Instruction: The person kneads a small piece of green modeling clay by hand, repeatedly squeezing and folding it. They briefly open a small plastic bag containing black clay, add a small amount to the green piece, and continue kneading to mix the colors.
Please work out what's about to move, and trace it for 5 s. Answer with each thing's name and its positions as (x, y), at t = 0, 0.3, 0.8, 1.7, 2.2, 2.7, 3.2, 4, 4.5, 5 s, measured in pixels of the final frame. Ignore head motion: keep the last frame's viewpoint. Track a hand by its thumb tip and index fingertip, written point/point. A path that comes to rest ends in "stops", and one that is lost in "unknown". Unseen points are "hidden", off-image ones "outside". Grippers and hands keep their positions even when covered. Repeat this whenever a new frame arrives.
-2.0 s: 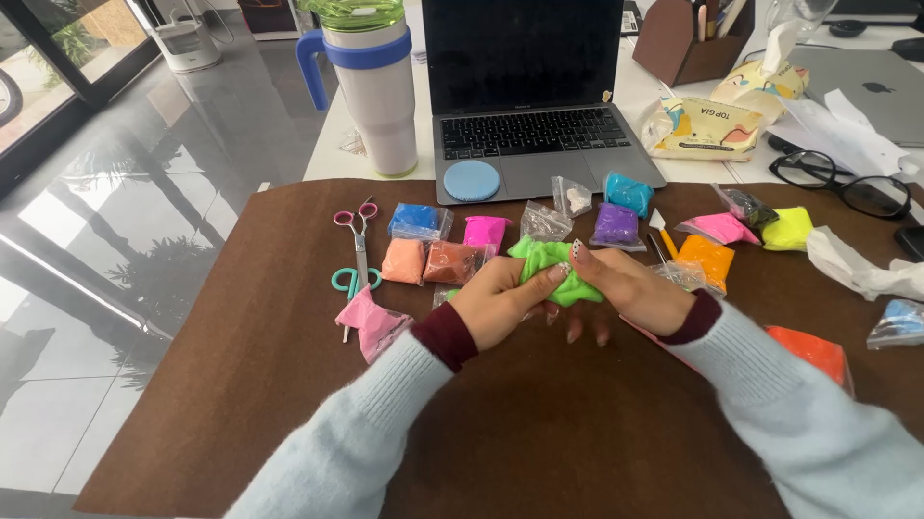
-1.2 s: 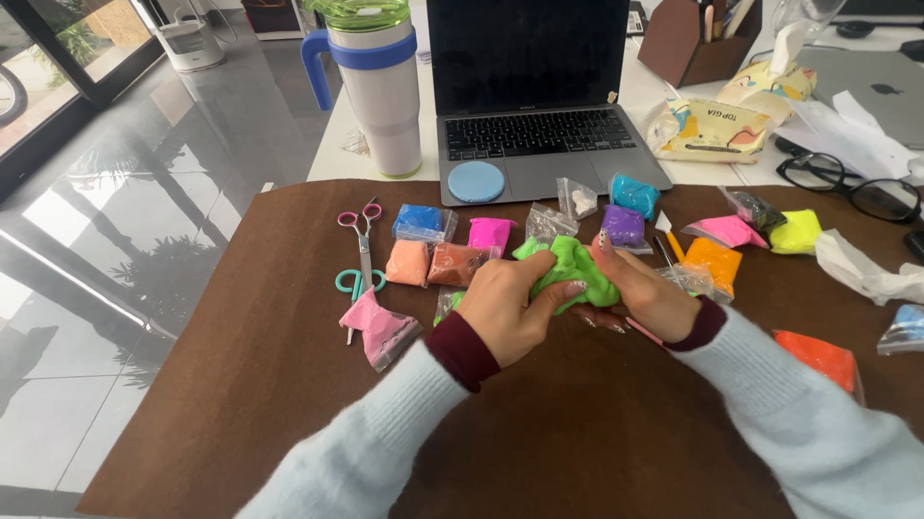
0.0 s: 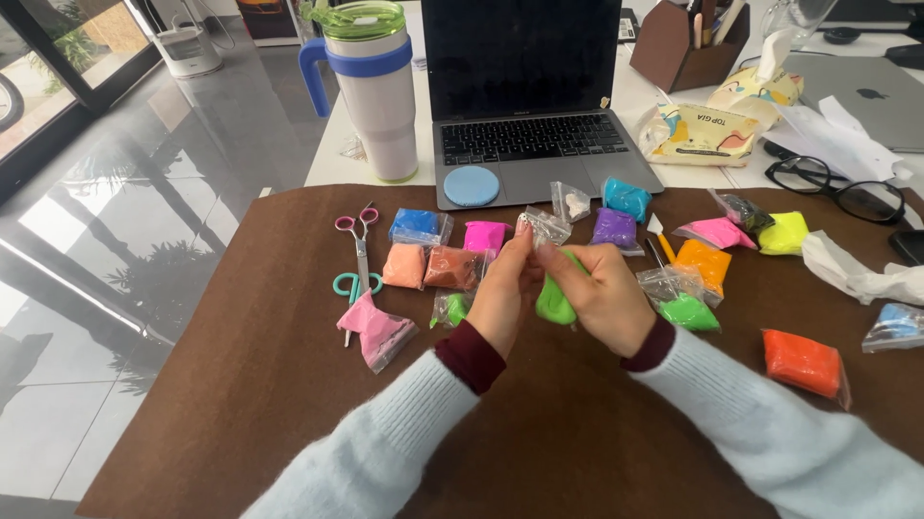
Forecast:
lump of green modeling clay: (557, 293) (567, 286) (520, 282) (533, 302) (530, 289) (531, 289) (532, 291) (522, 298) (534, 313) (518, 299)
left hand: (535, 225)/(560, 246) (568, 225)/(594, 246) (527, 222)/(543, 251) (513, 228)/(566, 273) (513, 211)/(559, 257) (521, 224)/(556, 254) (501, 214)/(585, 246) (505, 212)/(571, 232) (525, 224)/(554, 285) (488, 202)/(520, 267)
right hand: (541, 246)/(549, 292) (567, 249)/(571, 286) (525, 277)/(551, 186) (503, 297)/(497, 249) (497, 336)/(503, 248) (512, 282)/(501, 259) (519, 243)/(505, 284) (521, 339)/(508, 281) (509, 289)/(503, 286) (514, 293)/(505, 221)

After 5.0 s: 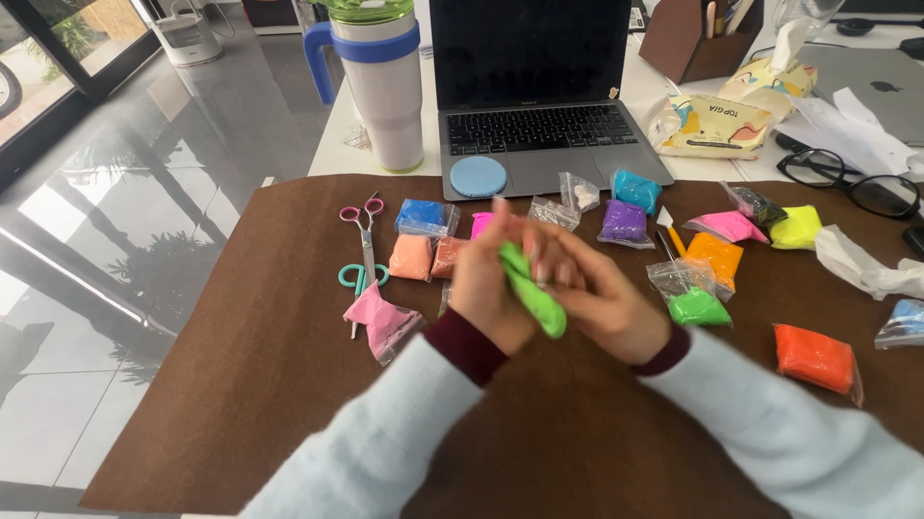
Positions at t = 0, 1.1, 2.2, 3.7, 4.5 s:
lump of green modeling clay: (533, 293) (527, 280) (524, 304) (530, 277) (553, 277)
left hand: (503, 193)/(535, 259) (492, 200)/(527, 266) (517, 205)/(518, 278) (508, 205)/(562, 236) (490, 215)/(519, 221)
right hand: (529, 286)/(520, 213) (536, 287)/(531, 220) (524, 298)/(515, 233) (519, 293)/(517, 266) (520, 278)/(521, 240)

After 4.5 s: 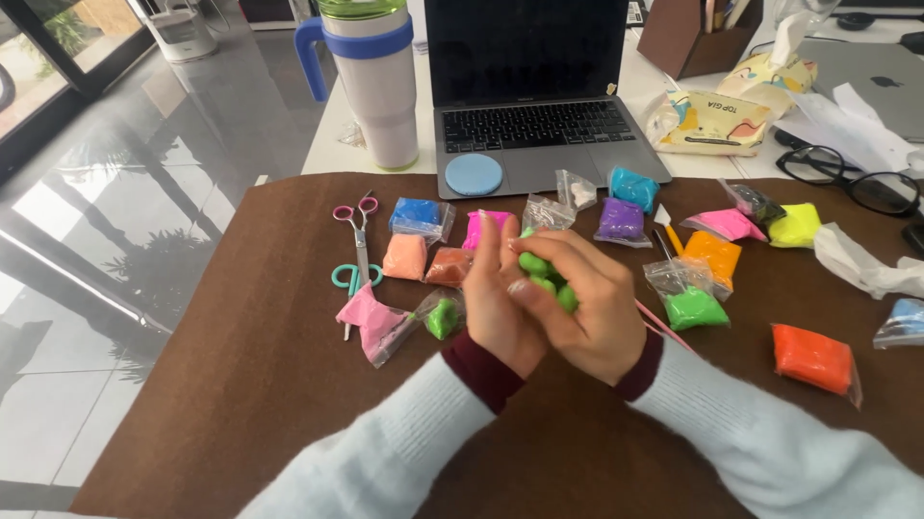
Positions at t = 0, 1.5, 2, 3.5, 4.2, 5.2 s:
lump of green modeling clay: (544, 280) (554, 283) (584, 261) (558, 268) (576, 267) (500, 206)
left hand: (480, 217)/(511, 222) (519, 221)/(559, 233) (593, 286)/(557, 294) (557, 275)/(544, 315) (590, 294)/(542, 299) (492, 189)/(495, 225)
right hand: (509, 281)/(511, 243) (518, 317)/(524, 216) (571, 228)/(585, 284) (569, 234)/(574, 268) (591, 209)/(606, 271) (604, 188)/(567, 231)

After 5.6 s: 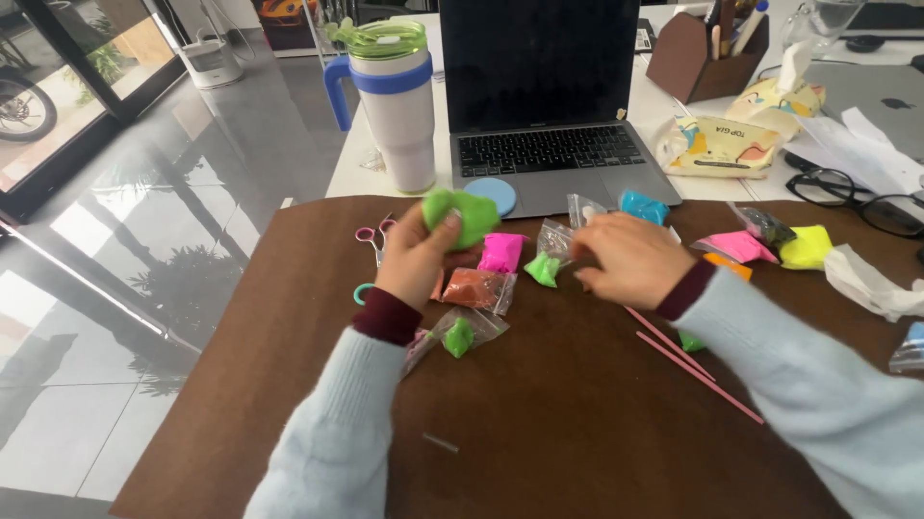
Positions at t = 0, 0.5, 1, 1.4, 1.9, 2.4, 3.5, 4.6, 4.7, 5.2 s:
lump of green modeling clay: (462, 218) (554, 277) (566, 283) (565, 294) (564, 291) (578, 277) (573, 288) (590, 294) (576, 320) (561, 295)
small plastic bag of black clay: (765, 226) (765, 226) (765, 226) (765, 226) (765, 226) (765, 226) (765, 226) (765, 226) (765, 226) (734, 205)
left hand: (460, 214)/(463, 203) (552, 277)/(555, 274) (557, 271)/(560, 292) (558, 272)/(545, 303) (551, 281)/(531, 308) (564, 291)/(563, 277) (564, 285)/(544, 320) (578, 294)/(568, 244) (589, 287)/(574, 271) (569, 272)/(560, 266)
right hand: (585, 275)/(583, 262) (589, 259)/(581, 252) (576, 278)/(578, 238) (553, 330)/(538, 257) (560, 323)/(538, 248) (570, 329)/(558, 231) (568, 319)/(555, 280) (577, 285)/(590, 318) (560, 318)/(563, 316) (751, 215)/(754, 223)

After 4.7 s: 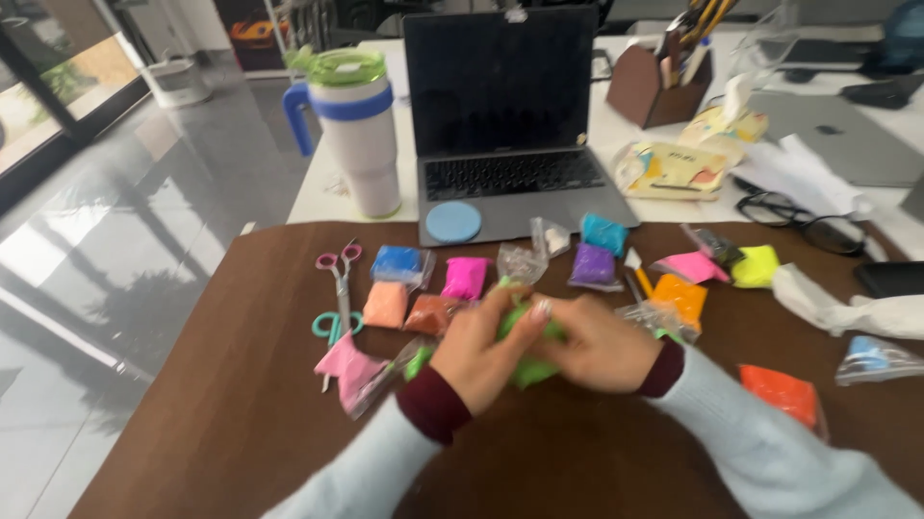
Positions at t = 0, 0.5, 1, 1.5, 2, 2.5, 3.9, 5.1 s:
lump of green modeling clay: (531, 346) (514, 323) (497, 335) stops
small plastic bag of black clay: (713, 245) (682, 226) (652, 208) (624, 191) (526, 302) (533, 330) (529, 321) (525, 321)
left hand: (545, 311)/(533, 293) (525, 296)/(518, 290) (478, 271)/(483, 279) (527, 298)/(501, 223) (506, 281)/(519, 278) (536, 316)/(517, 355) (542, 358)/(531, 291) (531, 352)/(525, 284)
right hand: (520, 342)/(524, 339) (703, 232)/(706, 240) (684, 238)/(718, 237) (658, 186)/(655, 196) (555, 309)/(564, 325) (536, 344)/(566, 344) (546, 310)/(538, 314) (551, 314)/(539, 317)

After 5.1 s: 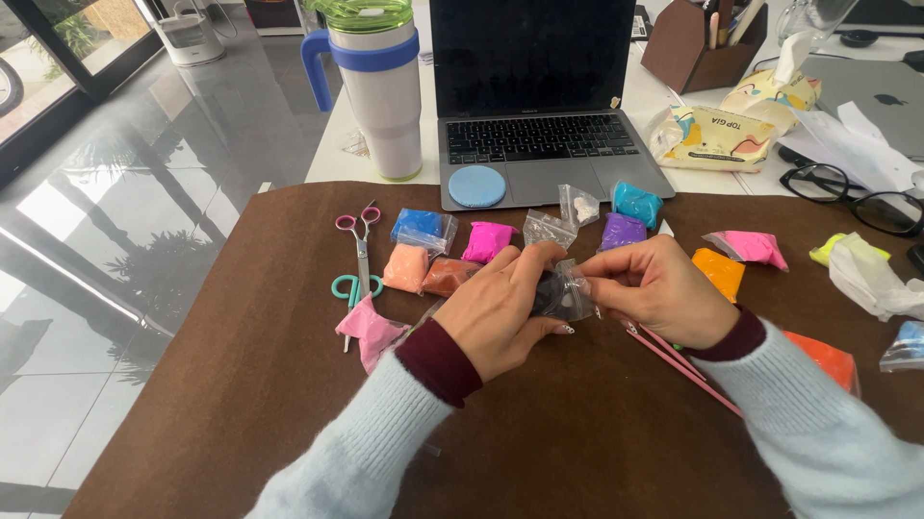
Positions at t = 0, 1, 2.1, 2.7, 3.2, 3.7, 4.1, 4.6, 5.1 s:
lump of green modeling clay: (540, 308) (540, 308) (536, 308) (545, 287) (560, 285) (562, 277) (558, 295) (563, 275) (552, 298)
small plastic bag of black clay: (562, 294) (396, 283) stops
left hand: (563, 327)/(560, 255) (545, 297)/(555, 284) (542, 327)/(517, 272) (542, 289)/(533, 289) (545, 273)/(541, 245) (578, 300)/(561, 264) (545, 300)/(541, 300) (553, 271)/(504, 250) (556, 283)/(530, 311)
right hand: (584, 289)/(570, 292) (561, 291)/(554, 295) (555, 355)/(536, 287) (541, 317)/(531, 287) (578, 276)/(583, 301) (564, 291)/(590, 258) (558, 279)/(572, 315) (578, 259)/(570, 285) (573, 281)/(563, 272)

